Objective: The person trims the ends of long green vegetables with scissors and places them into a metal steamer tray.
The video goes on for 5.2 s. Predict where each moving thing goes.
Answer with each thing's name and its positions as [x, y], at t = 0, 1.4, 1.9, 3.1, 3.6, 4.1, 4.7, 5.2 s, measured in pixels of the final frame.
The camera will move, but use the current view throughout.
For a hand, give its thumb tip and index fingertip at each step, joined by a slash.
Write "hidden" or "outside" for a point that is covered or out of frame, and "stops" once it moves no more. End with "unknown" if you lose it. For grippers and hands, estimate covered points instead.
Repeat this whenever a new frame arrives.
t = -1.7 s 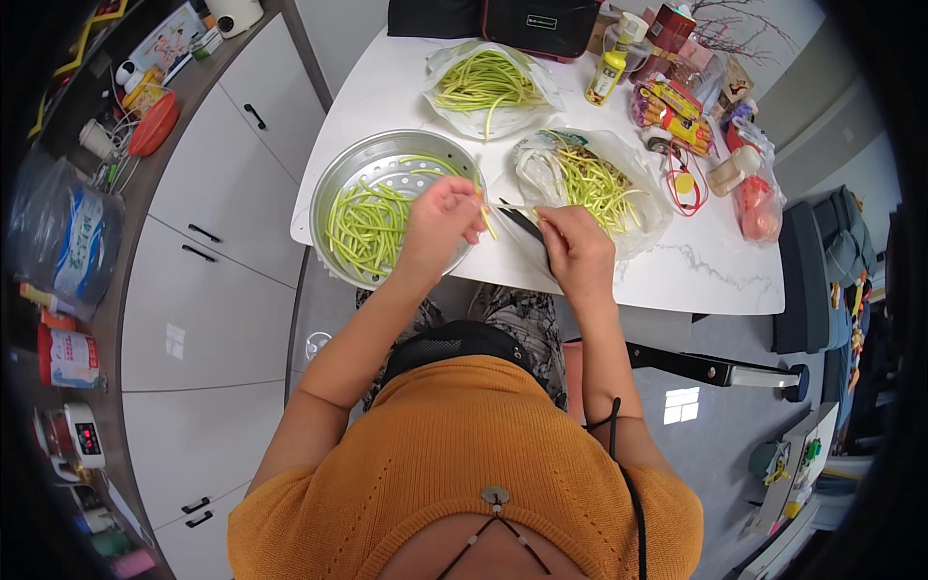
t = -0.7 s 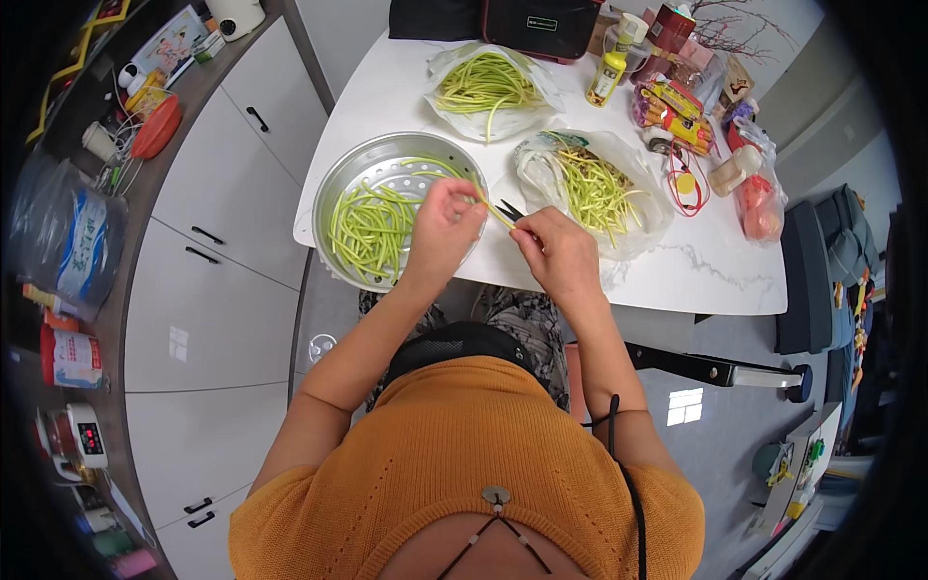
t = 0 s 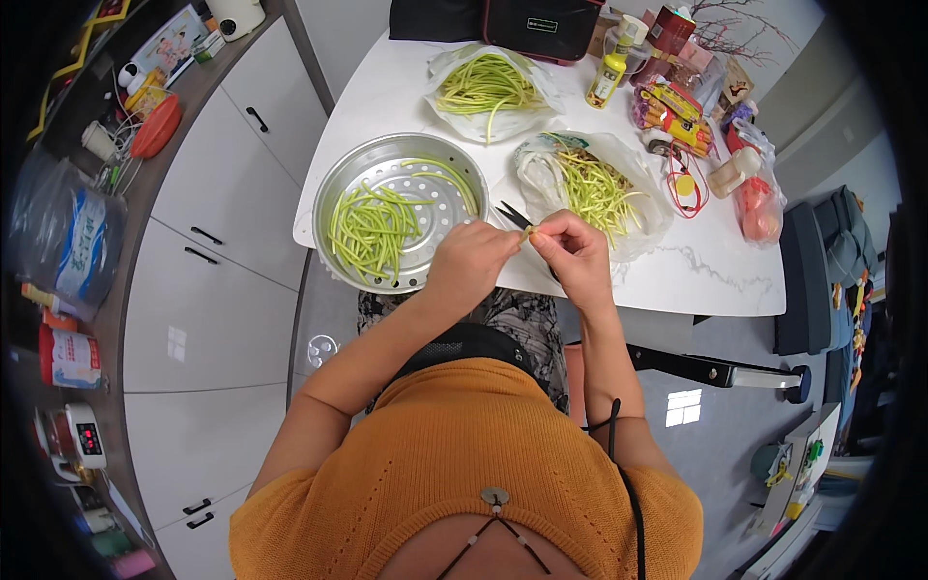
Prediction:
long green vegetable stalk: [447, 180] [447, 180] [446, 183] [498, 212] [513, 233] [514, 228] [517, 238] [521, 243]
left hand: [513, 249]/[519, 238] [426, 192]/[430, 184] [427, 185]/[436, 171] [479, 220]/[477, 213] [493, 239]/[491, 234] [493, 241]/[489, 234] [501, 245]/[498, 238] [508, 249]/[505, 245]
right hand: [532, 238]/[535, 237] [599, 207]/[605, 203] [592, 211]/[596, 206] [520, 253]/[519, 218] [532, 241]/[528, 226] [538, 239]/[533, 218] [530, 263]/[524, 228] [532, 246]/[532, 232]

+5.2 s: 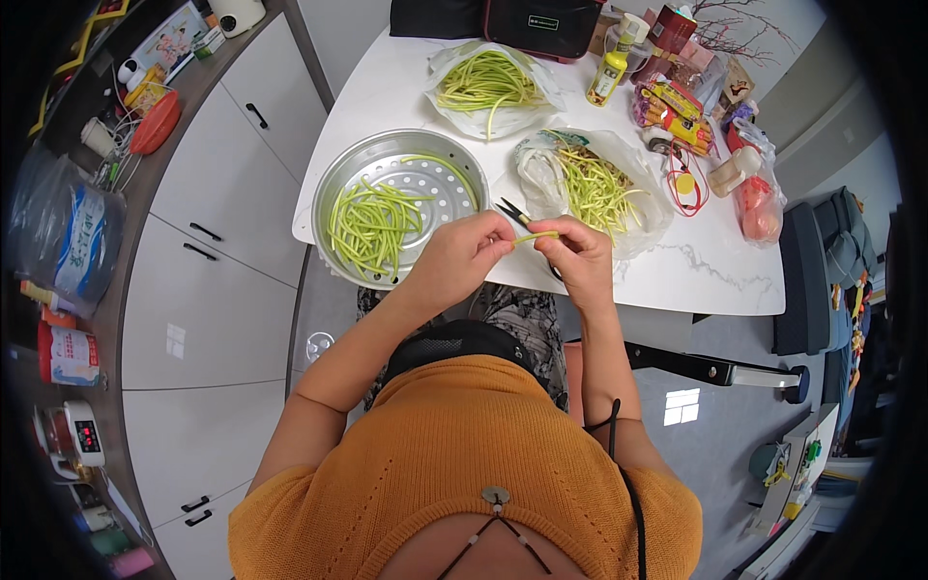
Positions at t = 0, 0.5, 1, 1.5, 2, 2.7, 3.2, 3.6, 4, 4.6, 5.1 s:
long green vegetable stalk: [522, 239] [511, 221] [505, 224] [438, 182] [479, 206] [502, 220] [526, 236] [521, 231] [436, 173] hidden hidden
left hand: [509, 246]/[506, 241] [504, 234]/[508, 224] [501, 229]/[505, 230] [434, 175]/[440, 169] [475, 201]/[474, 193] [484, 227]/[497, 210] [517, 251]/[515, 243] [515, 243]/[514, 238] [440, 186]/[444, 182] [449, 188]/[459, 178] [457, 198]/[462, 193]
right hand: [533, 243]/[533, 228] [542, 229]/[540, 219] [529, 239]/[527, 235] [594, 210]/[598, 204] [532, 229]/[536, 216] [527, 241]/[530, 236] [539, 233]/[543, 230] [540, 227]/[542, 224] [568, 222]/[574, 220] [607, 201]/[613, 192] [590, 208]/[593, 202]

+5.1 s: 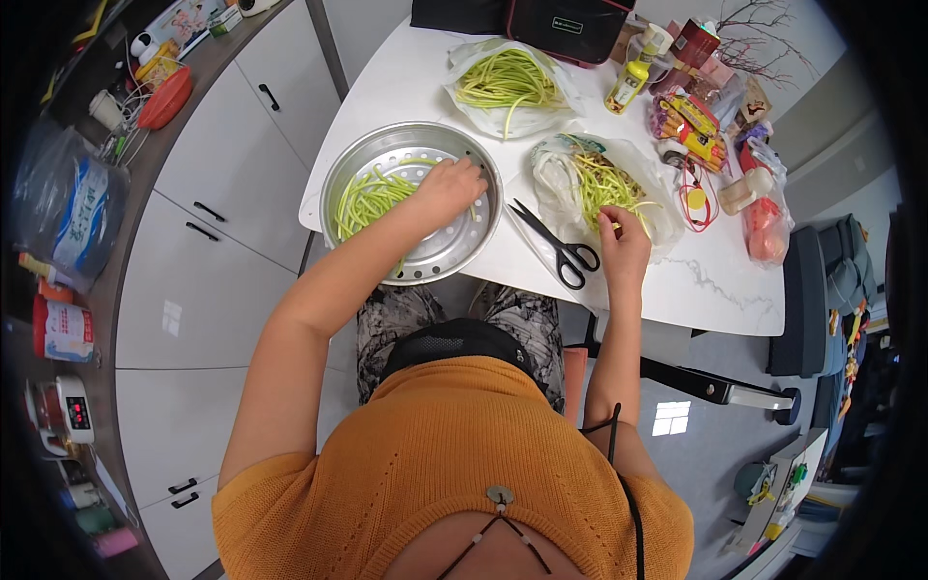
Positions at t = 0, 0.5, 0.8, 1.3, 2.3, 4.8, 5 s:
long green vegetable stalk: [470, 171] [471, 144] [498, 180] [512, 210] [557, 233] [530, 239] [527, 237]
left hand: [469, 195]/[474, 191] [461, 157]/[476, 145] [486, 194]/[501, 179] [493, 207]/[501, 192] [524, 233]/[526, 224] [512, 228]/[517, 223] [508, 225]/[513, 220]
right hand: [602, 217]/[606, 210] [580, 216]/[581, 208] [572, 205]/[571, 194] [563, 232]/[567, 226] [561, 238]/[560, 239] [540, 236]/[552, 230] [527, 240]/[539, 238]

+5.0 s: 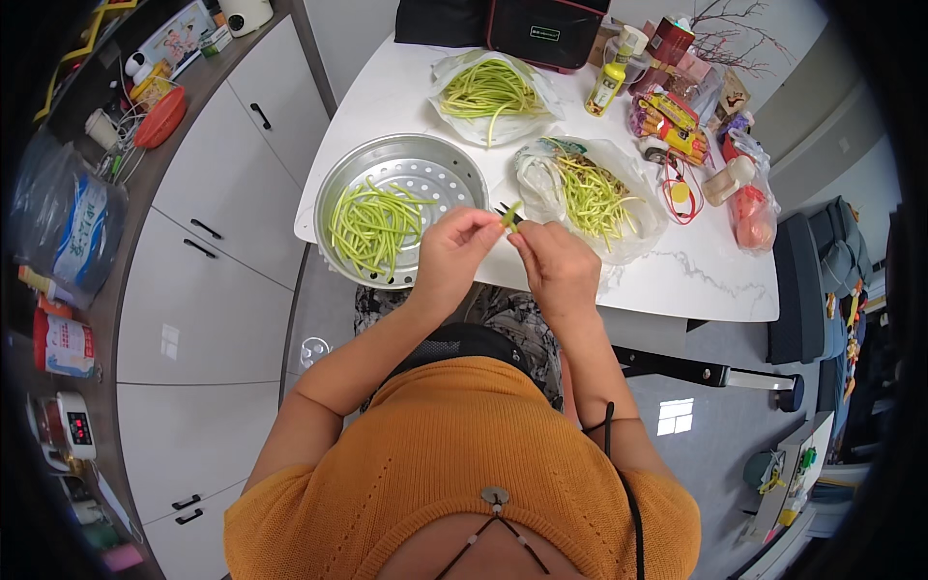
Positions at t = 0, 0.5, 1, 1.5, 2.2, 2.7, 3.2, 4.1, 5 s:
long green vegetable stalk: [503, 220] [396, 169] [449, 191] [490, 190] [519, 229] [525, 243] [514, 229] hidden hidden
left hand: [494, 225]/[498, 220] [374, 157]/[389, 149] [418, 175]/[433, 170] [454, 193]/[450, 156] [492, 238]/[498, 221] [505, 258]/[512, 242] [499, 244]/[505, 240] [368, 210]/[379, 206] [326, 211]/[322, 188]
right hand: [513, 238]/[524, 235] [590, 208]/[598, 203] [505, 237]/[513, 220] [514, 244]/[519, 245] [543, 261]/[518, 218] [540, 238]/[526, 228] [531, 232]/[537, 228] [597, 195]/[608, 201] [489, 209]/[493, 201]

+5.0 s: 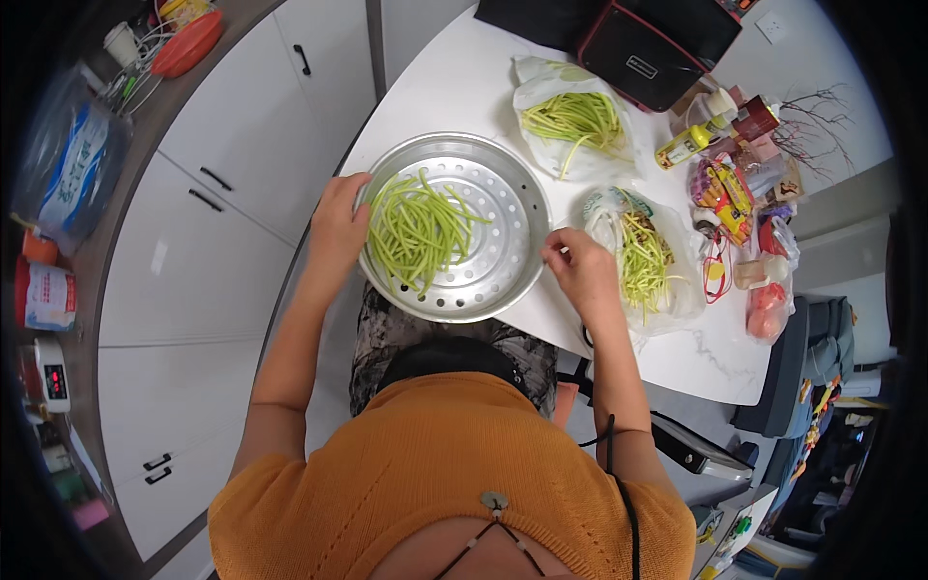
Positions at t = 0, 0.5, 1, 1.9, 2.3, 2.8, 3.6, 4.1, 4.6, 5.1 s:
perforated metal steamer tray: [452, 226] [435, 205] [436, 200] [437, 200] [437, 202] [437, 202] [412, 188] [421, 184] stops
bunch of long green stalks: [571, 120] [571, 120] [571, 120] [560, 135] [559, 136] [554, 144] [564, 183] [535, 239] [529, 226] [535, 222]
left hand: [364, 205]/[365, 176] [350, 167]/[355, 147] [467, 215]/[471, 203] [474, 236]/[476, 227] [476, 242]/[478, 232] [485, 263]/[484, 251] [461, 260]/[466, 239] [454, 259]/[465, 243] [459, 259]/[465, 237] [522, 298]/[537, 277]
right hand: [545, 252]/[552, 244] [570, 225]/[574, 214] [583, 140]/[583, 106] [574, 135]/[572, 118] [573, 144]/[571, 128] [566, 151]/[551, 125] [572, 189]/[570, 180] [536, 251]/[531, 250] [546, 223]/[521, 200] [549, 236]/[528, 191]

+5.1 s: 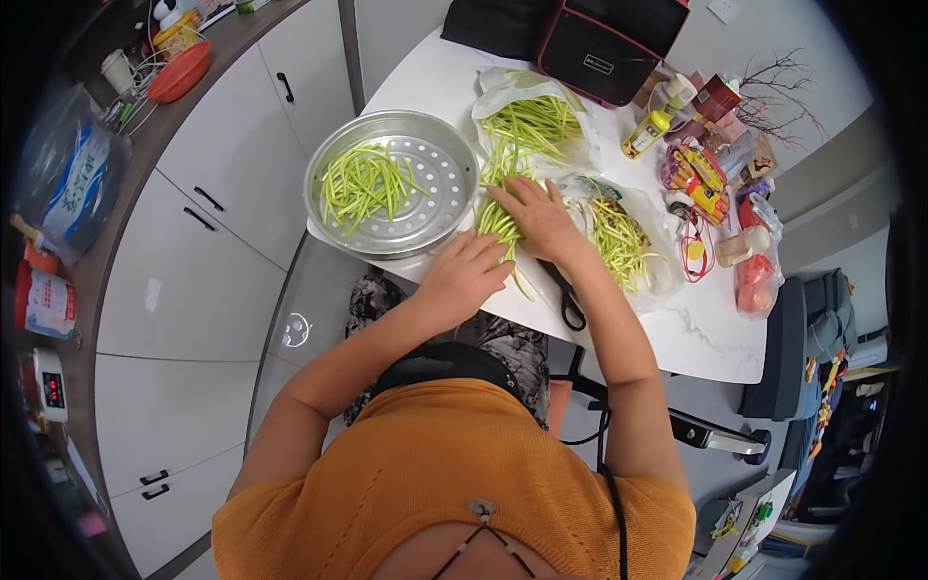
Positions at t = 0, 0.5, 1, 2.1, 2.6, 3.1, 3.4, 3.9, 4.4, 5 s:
long green vegetable stalk: hidden hidden [512, 136] [533, 282] [545, 268] [559, 280] [556, 280] [537, 274] [482, 268] [466, 238]
left hand: [496, 285]/[508, 262] [487, 280]/[495, 259] [483, 269]/[489, 249] [503, 302]/[510, 285] [485, 282]/[499, 280] [500, 287]/[511, 293] [508, 297]/[516, 304] [505, 299]/[515, 303] [480, 261]/[488, 257] [474, 256]/[479, 251]
right hand: [520, 228]/[495, 187] [526, 162]/[513, 155] [537, 144]/[528, 131] [557, 286]/[561, 263] [614, 275]/[601, 267] [624, 345]/[575, 264] [607, 338]/[571, 264] [595, 277]/[591, 259] [565, 281]/[564, 279] [552, 279]/[559, 259]

